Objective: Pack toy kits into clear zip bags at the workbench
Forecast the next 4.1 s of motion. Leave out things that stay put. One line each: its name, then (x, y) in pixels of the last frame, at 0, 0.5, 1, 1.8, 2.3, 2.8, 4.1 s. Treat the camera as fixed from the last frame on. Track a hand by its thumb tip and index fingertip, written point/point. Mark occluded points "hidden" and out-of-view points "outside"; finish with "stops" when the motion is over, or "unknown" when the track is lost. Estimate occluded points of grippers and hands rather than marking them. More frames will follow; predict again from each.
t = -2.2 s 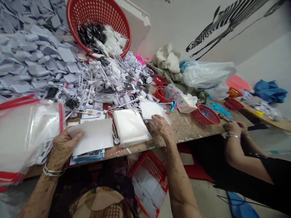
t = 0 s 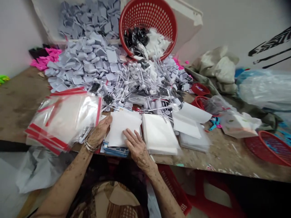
white paper sheets: (124, 128) (126, 128) (124, 132) (121, 138) (122, 134) (122, 131) (122, 128)
left hand: (115, 119)/(118, 117) (117, 124)/(117, 117) (114, 131)/(112, 116) (118, 134)/(119, 117) (113, 128)/(113, 115) (109, 136)/(105, 128) (117, 150)/(116, 144)
right hand: (130, 145)/(120, 145) (141, 137)/(150, 123) (133, 135)/(135, 128) (134, 140)/(136, 128) (132, 133)/(133, 128) (131, 135)/(137, 125) (126, 149)/(122, 144)

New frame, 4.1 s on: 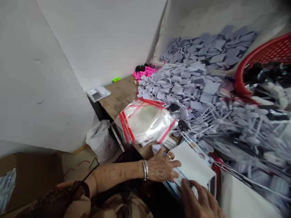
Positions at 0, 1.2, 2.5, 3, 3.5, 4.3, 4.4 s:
white paper sheets: (193, 165) (220, 180) hidden hidden (170, 199) (160, 145) (158, 146)
colorful printed instruction card: (198, 150) (212, 204) hidden hidden (184, 211) (163, 146) (161, 146)
clear zip bag with red strip: hidden (150, 123) (154, 119) (152, 120) (151, 121) (162, 121) (160, 121)
left hand: (174, 182)/(174, 175) (197, 182)/(198, 164) (158, 126)/(158, 119) (155, 118)/(154, 118) (161, 133)/(166, 132) (161, 127)/(167, 123) (159, 127)/(165, 123)
right hand: (186, 192)/(183, 182) (212, 199)/(207, 200) unknown

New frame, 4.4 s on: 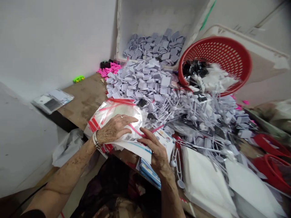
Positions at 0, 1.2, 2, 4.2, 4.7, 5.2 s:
white paper sheets: (134, 150) (162, 211) (163, 200) outside (196, 169) (193, 167)
colorful printed instruction card: (138, 145) (159, 194) (160, 186) (207, 214) (202, 181) (199, 178)
clear zip bag with red strip: (132, 124) (168, 142) (170, 148) (178, 187) (167, 160) (168, 151)
left hand: (132, 129)/(137, 124) (157, 146)/(149, 144) (159, 139)/(149, 145) (171, 159)/(174, 163) (165, 156)/(162, 150) (162, 145)/(154, 147)
right hand: (143, 146)/(137, 141) (176, 201)/(168, 188) (179, 193)/(169, 181) (189, 186)/(167, 173) (196, 176)/(197, 175) (195, 176)/(198, 173)

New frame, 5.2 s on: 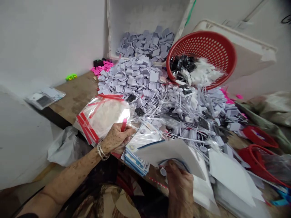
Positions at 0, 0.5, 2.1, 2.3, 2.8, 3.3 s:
white paper sheets: (170, 153) (129, 162) (201, 208) (207, 201) (244, 180) outside
colorful printed instruction card: (175, 163) (143, 160) (169, 206) (175, 207) (221, 202) outside
clear zip bag with red strip: (141, 136) (146, 130) (144, 161) (144, 162) (151, 154) (143, 148)
left hand: (137, 132)/(132, 135) (139, 131)/(135, 133) (144, 152)/(153, 151) (143, 149)/(156, 146) (141, 160)/(151, 140) (152, 134)/(144, 137)
right hand: (171, 161)/(175, 159) (139, 158)/(133, 157) (169, 169)/(155, 175) (169, 174)/(160, 174) (180, 163)/(163, 166) (194, 203)/(181, 198)

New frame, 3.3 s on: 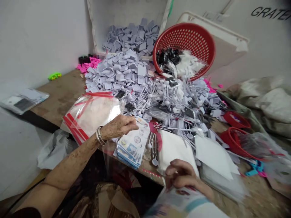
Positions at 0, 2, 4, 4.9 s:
white paper sheets: (202, 211) (122, 162) hidden (165, 155)
colorful printed instruction card: (177, 203) (138, 170) hidden (175, 159)
clear zip bag with red strip: (132, 142) (134, 140) (126, 150) (130, 132)
right hand: (179, 186)/(168, 184) (136, 167)/(132, 161) unknown

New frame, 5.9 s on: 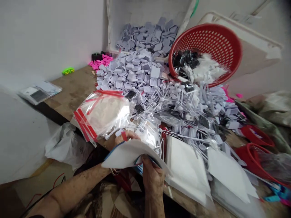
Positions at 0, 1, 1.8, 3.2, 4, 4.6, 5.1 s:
white paper sheets: (132, 154) (159, 156) (149, 158) (150, 140) (150, 142) (145, 137) (147, 138)
colorful printed instruction card: (145, 159) (173, 169) (157, 172) (159, 155) (156, 157) (151, 149) (151, 152)
clear zip bag with red strip: (143, 133) (137, 139) (144, 146) (150, 144) (149, 141) (145, 139) (146, 140)
left hand: (137, 138)/(134, 137) (133, 139)/(138, 136) (140, 145)/(143, 141) (159, 168)/(160, 152) (142, 139)/(144, 122) (147, 155)/(149, 150) (148, 157)/(152, 155)
right hand: (143, 155)/(139, 153) (166, 162)/(164, 162) (156, 167)/(154, 163) (151, 154)/(151, 152) (154, 152)/(154, 147) (151, 152)/(149, 151) (146, 161)/(142, 154)

